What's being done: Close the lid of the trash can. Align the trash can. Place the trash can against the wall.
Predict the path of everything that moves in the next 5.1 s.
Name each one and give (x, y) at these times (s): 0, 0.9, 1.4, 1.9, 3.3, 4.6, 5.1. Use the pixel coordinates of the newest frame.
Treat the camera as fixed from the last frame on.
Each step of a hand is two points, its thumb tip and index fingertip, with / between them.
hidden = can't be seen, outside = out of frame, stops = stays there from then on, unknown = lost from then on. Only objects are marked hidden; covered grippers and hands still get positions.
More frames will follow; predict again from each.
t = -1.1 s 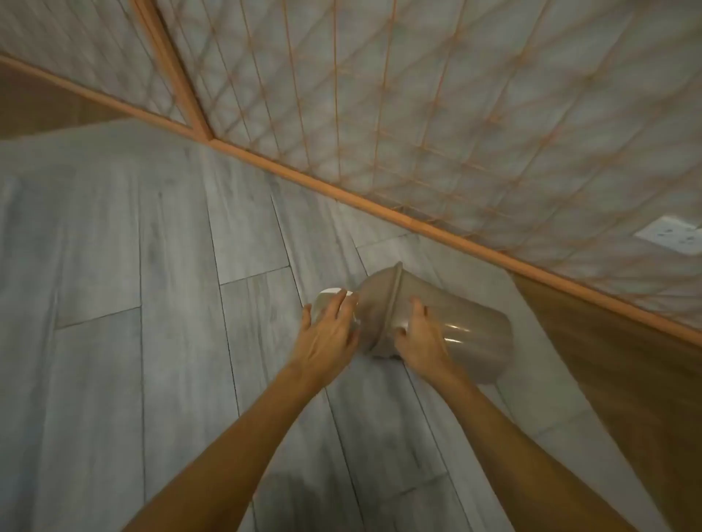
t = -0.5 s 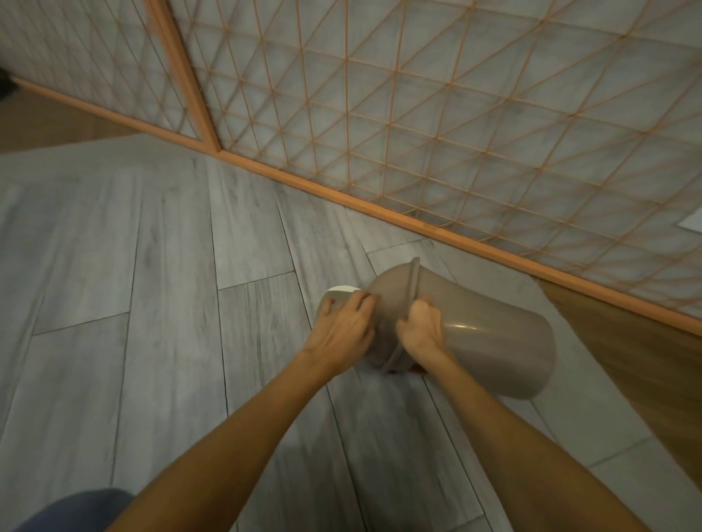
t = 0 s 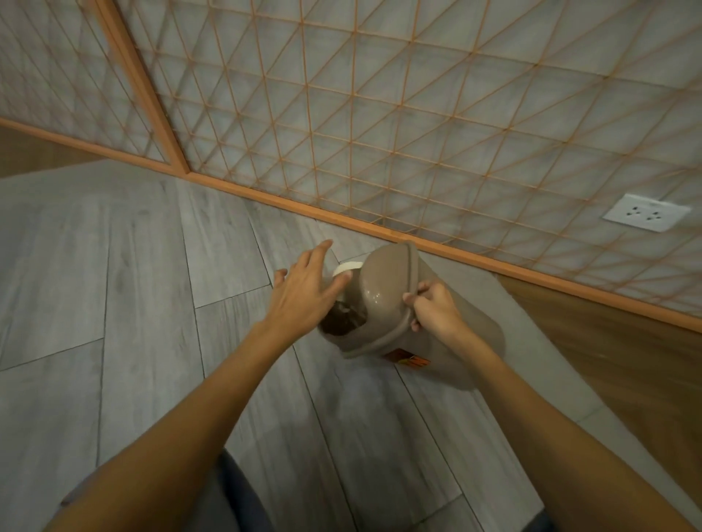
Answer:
brown trash can with white swing lid: (415, 316) (428, 321) (414, 320) (424, 332) (439, 279) (448, 254) (453, 237)
left hand: (346, 269)/(328, 237) (349, 290)/(355, 311) (377, 253)/(361, 264) (398, 278)/(373, 282) (420, 289)/(408, 215) (431, 258)/(422, 190) (435, 241)/(425, 174)
right hand: (408, 292)/(411, 295) (451, 301)/(459, 298) (472, 313)/(474, 316) (490, 341)/(485, 336) (454, 304)/(490, 236) (465, 274)/(500, 208) (468, 253)/(502, 189)

